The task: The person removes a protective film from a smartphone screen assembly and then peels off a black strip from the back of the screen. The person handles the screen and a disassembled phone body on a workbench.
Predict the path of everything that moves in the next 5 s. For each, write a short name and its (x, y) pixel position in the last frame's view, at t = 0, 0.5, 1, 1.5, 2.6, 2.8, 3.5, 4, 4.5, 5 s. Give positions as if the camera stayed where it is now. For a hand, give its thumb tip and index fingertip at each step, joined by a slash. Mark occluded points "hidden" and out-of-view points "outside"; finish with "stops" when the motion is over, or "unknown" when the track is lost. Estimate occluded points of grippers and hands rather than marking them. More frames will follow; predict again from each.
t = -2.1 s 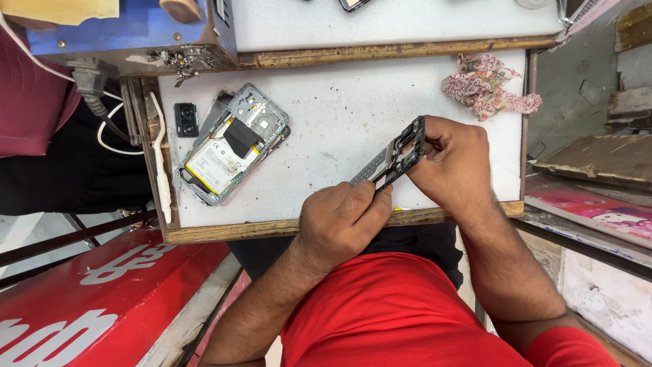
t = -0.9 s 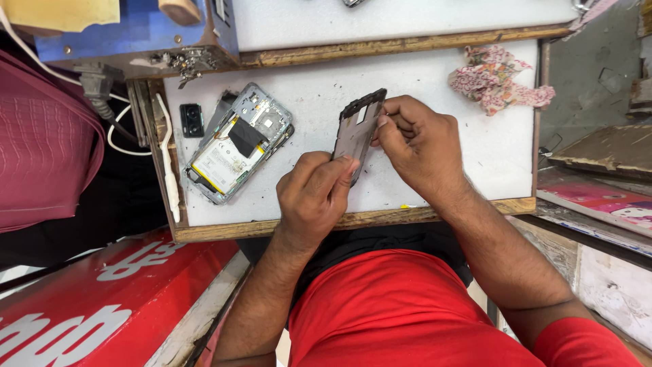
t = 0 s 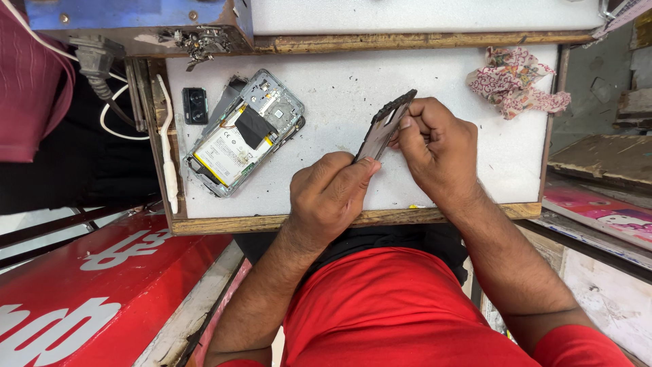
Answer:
left hand: (378, 169)/(370, 162) (374, 166)/(368, 161) (375, 166)/(365, 160) (374, 163)/(363, 159) (379, 157)/(372, 154) (375, 156)/(368, 155) (377, 152)/(371, 153) (376, 156)/(371, 155) (378, 155)/(372, 154) (371, 155)/(367, 152)
right hand: (406, 117)/(404, 119) (400, 127)/(402, 115) (401, 121)/(401, 119) (399, 122)/(397, 117) (398, 121)/(396, 113) (397, 131)/(399, 113) (397, 123)/(397, 112) (400, 122)/(397, 114) (399, 121)/(399, 112) (399, 115)/(396, 110)

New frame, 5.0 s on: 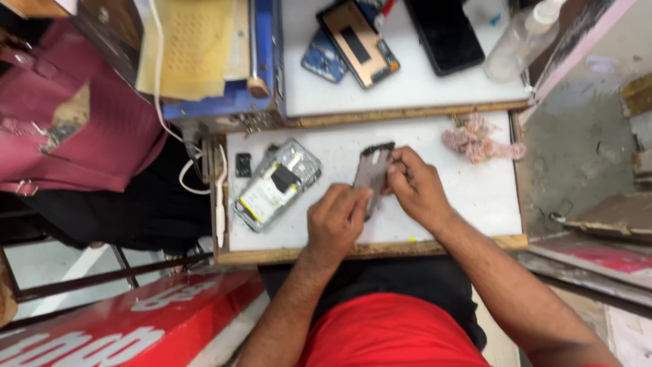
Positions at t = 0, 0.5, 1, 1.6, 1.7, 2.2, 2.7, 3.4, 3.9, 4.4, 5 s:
grey phone screen frame with black ends: (372, 177) (366, 180) (364, 176) (364, 178) (365, 179) (390, 202) stops
left hand: (367, 193)/(364, 190) (359, 196)/(356, 190) (361, 194)/(354, 188) (363, 193)/(354, 188) (363, 193)/(354, 188) (341, 213)/(336, 210) (345, 193)/(346, 184) (363, 167)/(357, 161) (363, 168)/(360, 163) (366, 166)/(364, 164) (363, 165)/(359, 166)
right hand: (390, 167)/(388, 164) (392, 180)/(387, 166) (408, 160)/(412, 143) (390, 145)/(386, 137) (397, 145)/(386, 138) (395, 190)/(383, 167) (387, 195)/(391, 171) stops

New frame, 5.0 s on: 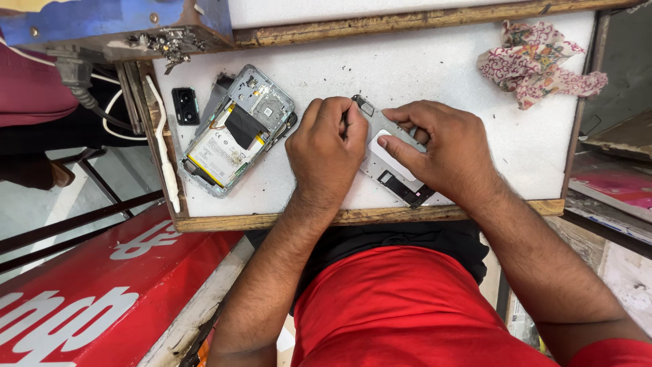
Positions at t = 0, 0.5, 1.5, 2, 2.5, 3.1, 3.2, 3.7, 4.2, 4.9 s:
grey phone screen frame with black ends: (386, 152) (385, 152) (386, 148) (387, 150) (387, 150) (386, 149) (387, 150) (388, 150) (388, 138) (346, 147)
left hand: (355, 105)/(348, 107) (354, 106)/(349, 104) (355, 101)/(349, 96) (355, 102)/(350, 100) (353, 104)/(350, 103) (357, 102)/(355, 98) (353, 102)/(350, 98) (355, 101)/(353, 96) (304, 145)/(308, 148) (342, 164)/(333, 173)
right hand: (382, 143)/(390, 116) (380, 143)/(390, 115) (379, 141)/(388, 113) (380, 142)/(388, 115) (382, 142)/(390, 115) (381, 142)/(389, 115) (382, 144)/(390, 115) (383, 142)/(392, 115) (401, 136)/(407, 96) (518, 76)/(532, 37)

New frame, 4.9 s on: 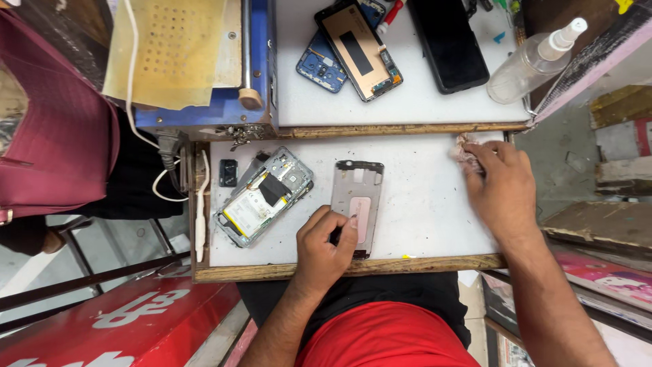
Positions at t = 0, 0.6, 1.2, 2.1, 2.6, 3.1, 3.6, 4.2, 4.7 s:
grey phone screen frame with black ends: (356, 207) (366, 210) (366, 213) (357, 208) (379, 231) stops
pink floral cloth rag: (469, 154) (407, 187) (409, 192) (454, 164) stops
left hand: (353, 220)/(346, 227) (361, 227)/(352, 230) (360, 232)/(353, 235) (355, 227)/(352, 228) (322, 231)/(322, 220) (348, 200)/(344, 191) stops
right hand: (466, 166)/(470, 144) (401, 193)/(404, 171) (392, 185)/(391, 190) (375, 216)/(369, 205) (389, 217)/(384, 211) stops

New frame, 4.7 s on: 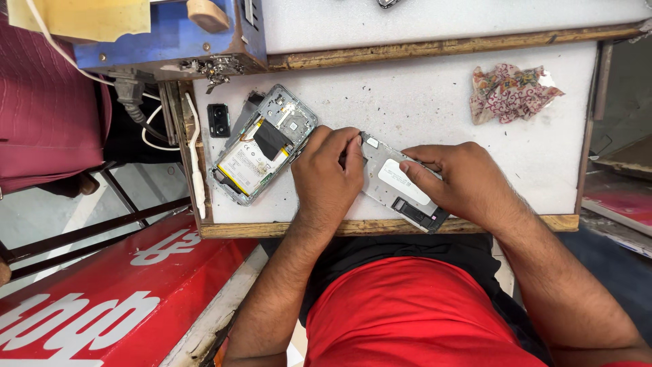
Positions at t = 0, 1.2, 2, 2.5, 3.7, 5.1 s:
grey phone screen frame with black ends: (398, 181) (393, 161) (373, 142) (363, 153) (378, 135) (392, 144)
small thin metal blade: hidden (318, 151) (284, 194) (299, 189) hidden hidden
left hand: (357, 140)/(355, 131) (317, 157)/(313, 155) (287, 206)/(280, 213) (297, 200)/(294, 180) (427, 153)/(430, 140) (227, 202)/(234, 180)
right hand: (406, 168)/(404, 158) (417, 149)/(409, 141) (373, 165)/(384, 131) (369, 171)/(380, 133) (393, 173)/(403, 149) (404, 166)/(408, 118)

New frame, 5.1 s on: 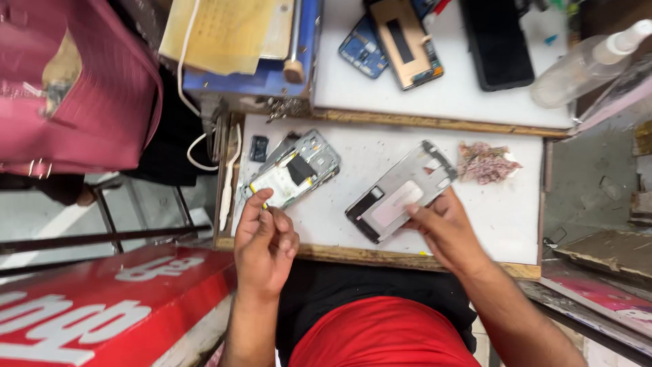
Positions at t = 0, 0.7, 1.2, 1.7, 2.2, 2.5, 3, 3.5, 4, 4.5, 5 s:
grey phone screen frame with black ends: (401, 193) (425, 206) (434, 209) (431, 215) (420, 268) (403, 249) (396, 242) (398, 242) (395, 244) (394, 245) (397, 241)
left hand: (263, 215)/(271, 198) (305, 223)/(310, 230) (313, 229)/(317, 231) (353, 244)/(350, 236) (374, 244)/(375, 250) (347, 216)/(349, 202) (373, 213)/(373, 197) (376, 213)/(382, 195) (369, 215)/(379, 199) (367, 218)/(379, 206) (374, 217)/(376, 204)
right hand: (411, 210)/(415, 175) (444, 226)/(426, 204) (446, 227)/(432, 210) (444, 235)/(432, 211) (490, 232)/(433, 202) (407, 235)/(378, 202) (397, 231)/(377, 197) (394, 232)/(379, 196) stops

